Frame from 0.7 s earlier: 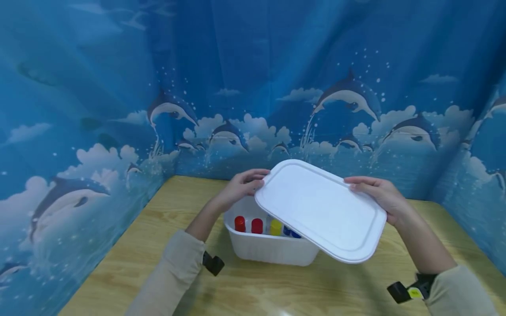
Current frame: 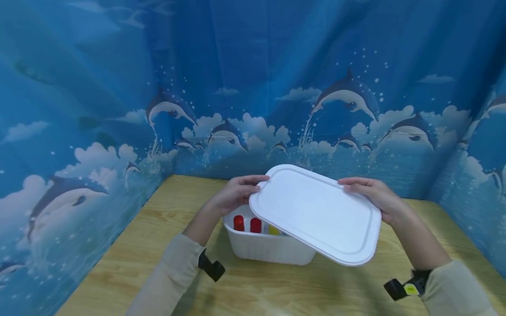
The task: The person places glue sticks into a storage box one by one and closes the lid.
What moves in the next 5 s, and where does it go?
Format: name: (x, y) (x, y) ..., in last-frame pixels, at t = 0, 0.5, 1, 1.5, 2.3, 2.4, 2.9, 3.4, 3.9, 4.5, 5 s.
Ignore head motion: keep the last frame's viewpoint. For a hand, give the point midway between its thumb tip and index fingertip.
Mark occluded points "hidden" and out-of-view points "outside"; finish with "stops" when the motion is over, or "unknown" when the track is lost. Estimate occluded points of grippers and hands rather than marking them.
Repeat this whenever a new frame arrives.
white plastic lid: (315, 212) (300, 194) (284, 192) (279, 199) (275, 205) (275, 206) (278, 206) stops
left hand: (264, 183) (249, 179) (234, 182) (232, 192) (230, 200) (231, 202) stops
right hand: (340, 183) (347, 182) (336, 192) (329, 199) (323, 204) (323, 204) (325, 204) (325, 205) (325, 206) stops

